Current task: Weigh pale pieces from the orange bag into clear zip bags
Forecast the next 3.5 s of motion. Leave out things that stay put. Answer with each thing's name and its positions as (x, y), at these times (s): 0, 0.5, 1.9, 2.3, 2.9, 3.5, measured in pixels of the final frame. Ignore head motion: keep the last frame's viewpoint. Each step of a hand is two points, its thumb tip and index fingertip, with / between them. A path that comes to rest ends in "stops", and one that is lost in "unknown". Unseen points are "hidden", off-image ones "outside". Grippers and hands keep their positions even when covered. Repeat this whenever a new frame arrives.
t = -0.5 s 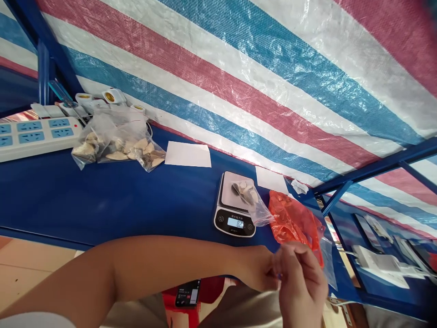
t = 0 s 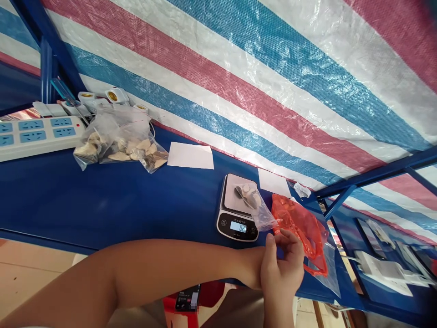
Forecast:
right hand: (271, 234)/(279, 233) (306, 248)/(307, 249) unknown

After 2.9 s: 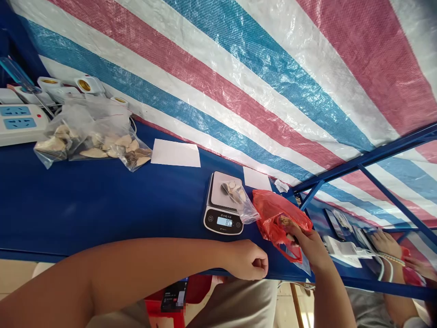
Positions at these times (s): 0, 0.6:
right hand: (286, 223)/(286, 227) (288, 218)/(289, 218)

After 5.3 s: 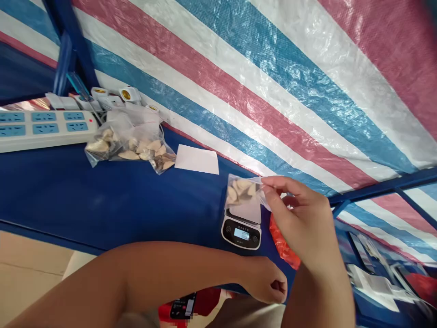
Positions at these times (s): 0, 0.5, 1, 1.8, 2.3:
clear zip bag with pale and dark pieces: (244, 191) (129, 160) (118, 163) stops
clear zip bag: hidden (316, 269) (316, 269) (359, 307) (292, 270)
right hand: (268, 189)/(262, 186) (151, 130)/(128, 120) (337, 252)/(339, 250) (333, 312)/(326, 312) (287, 297)/(280, 297)

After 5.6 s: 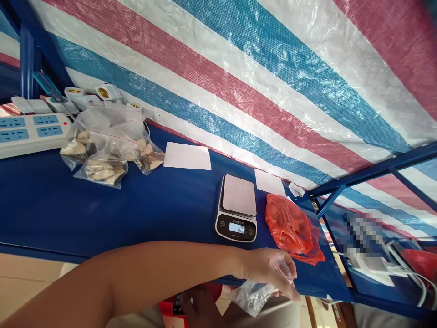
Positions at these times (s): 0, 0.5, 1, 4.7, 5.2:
orange plastic bag: (292, 228) (292, 228) (292, 228) (300, 222) (297, 224)
left hand: (290, 322)/(292, 278) (303, 289)/(290, 272) (303, 291)/(290, 275) (302, 297)/(287, 279) (303, 297)/(289, 280)

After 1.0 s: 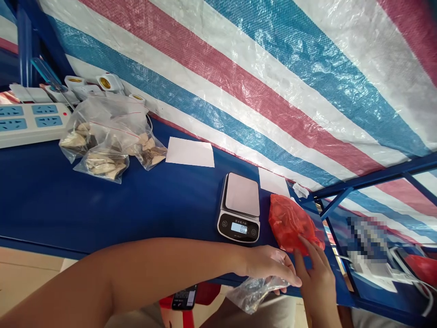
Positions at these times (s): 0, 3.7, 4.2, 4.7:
orange plastic bag: (294, 225) (303, 224) (300, 227) hidden
right hand: (300, 251)/(300, 239) (297, 217)/(299, 211) (291, 221)/(291, 216) unknown

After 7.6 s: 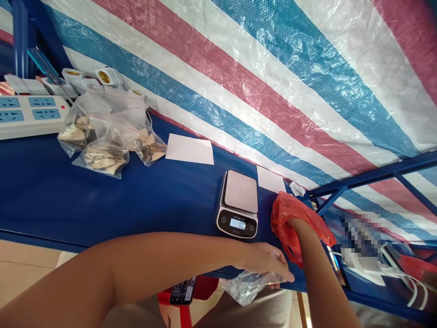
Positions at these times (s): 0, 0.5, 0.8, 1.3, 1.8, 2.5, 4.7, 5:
clear zip bag: (249, 284) (249, 284) (256, 283) (284, 236) (269, 241) (263, 239) (250, 194) (250, 194)
handful of pale pieces: hidden (309, 250) (313, 249) (323, 221) (292, 220) (289, 229) (244, 187) (244, 187)
single pale piece: hidden hidden hidden hidden hidden hidden (290, 247) (284, 240)
left hand: (303, 295)/(287, 277) (300, 302)/(288, 275) (303, 310)/(297, 278) (317, 267)/(307, 227) (297, 272)/(300, 237) (298, 268)/(292, 231) (264, 305)/(251, 293) (267, 304)/(254, 292)

